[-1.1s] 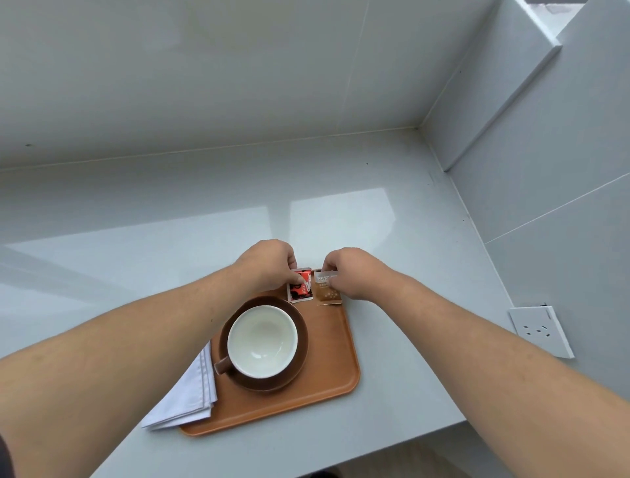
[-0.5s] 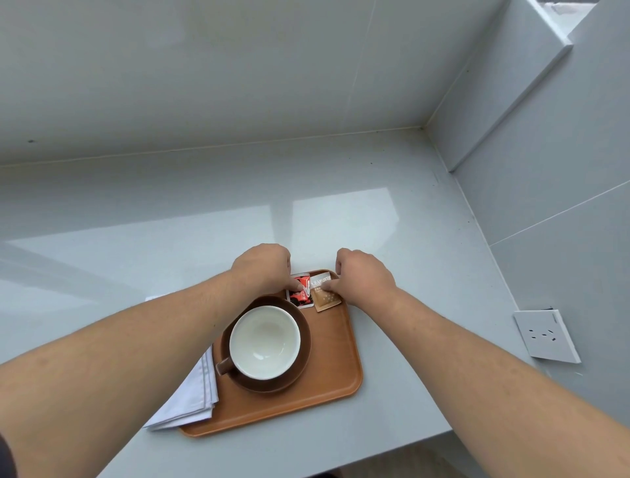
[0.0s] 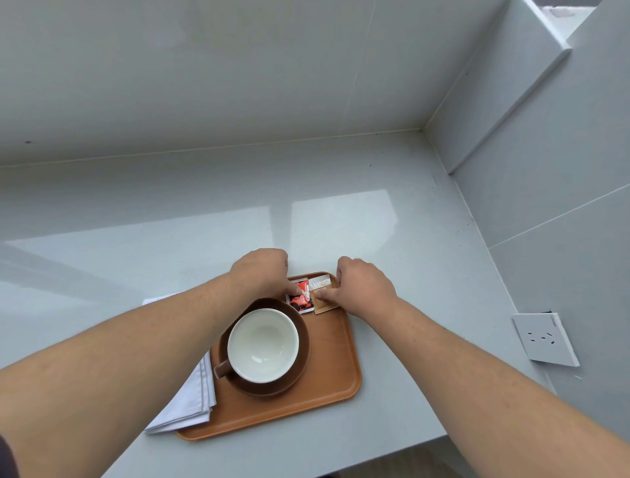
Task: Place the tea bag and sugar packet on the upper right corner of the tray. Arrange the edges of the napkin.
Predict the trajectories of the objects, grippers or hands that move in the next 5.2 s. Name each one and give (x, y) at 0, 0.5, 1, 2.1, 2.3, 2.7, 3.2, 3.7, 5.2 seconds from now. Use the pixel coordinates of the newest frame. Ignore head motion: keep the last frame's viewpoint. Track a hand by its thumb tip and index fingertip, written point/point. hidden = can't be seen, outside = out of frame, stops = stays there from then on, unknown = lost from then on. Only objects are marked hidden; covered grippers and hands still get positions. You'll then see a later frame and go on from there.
white cloth napkin: (191, 394) (191, 394) (191, 394) (171, 367) (172, 368) (183, 367) (197, 360) stops
left hand: (302, 289)/(281, 275) (283, 280)/(265, 272) (161, 313)/(128, 309) (160, 309)/(158, 316) (148, 321)/(160, 330) (169, 348)/(181, 333) (190, 364)/(187, 349) (204, 385)/(186, 344) (204, 417)/(190, 357)
right hand: (314, 291)/(342, 278) (318, 270)/(327, 267) (183, 299)/(181, 294) (171, 317)/(180, 322) (153, 306)/(186, 321) (174, 317)/(189, 316) (208, 305)/(207, 301) (201, 296)/(205, 295) (192, 304)/(220, 286)

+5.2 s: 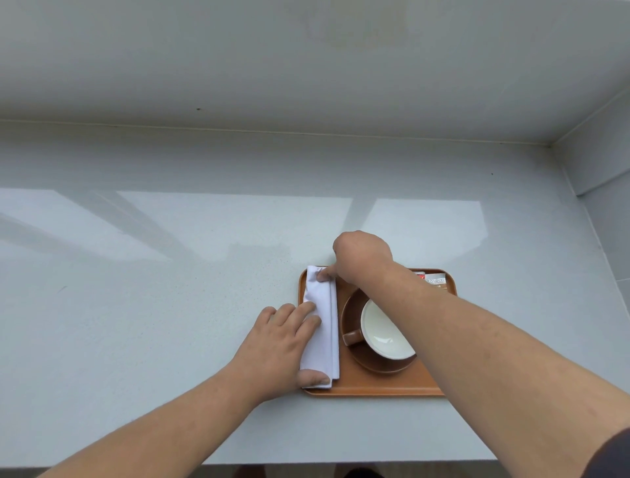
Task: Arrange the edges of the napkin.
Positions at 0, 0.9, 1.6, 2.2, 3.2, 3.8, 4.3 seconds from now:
left hand: (329, 376)/(312, 322) (332, 373)/(323, 279) (318, 353)/(323, 278) (318, 321)/(325, 274) (324, 325)/(327, 273) stops
right hand: (318, 274)/(346, 263) (328, 336)/(325, 321) (320, 409)/(317, 368) (306, 416)/(313, 367) (313, 409)/(316, 397) (320, 386)/(315, 366) (312, 374)/(312, 360)

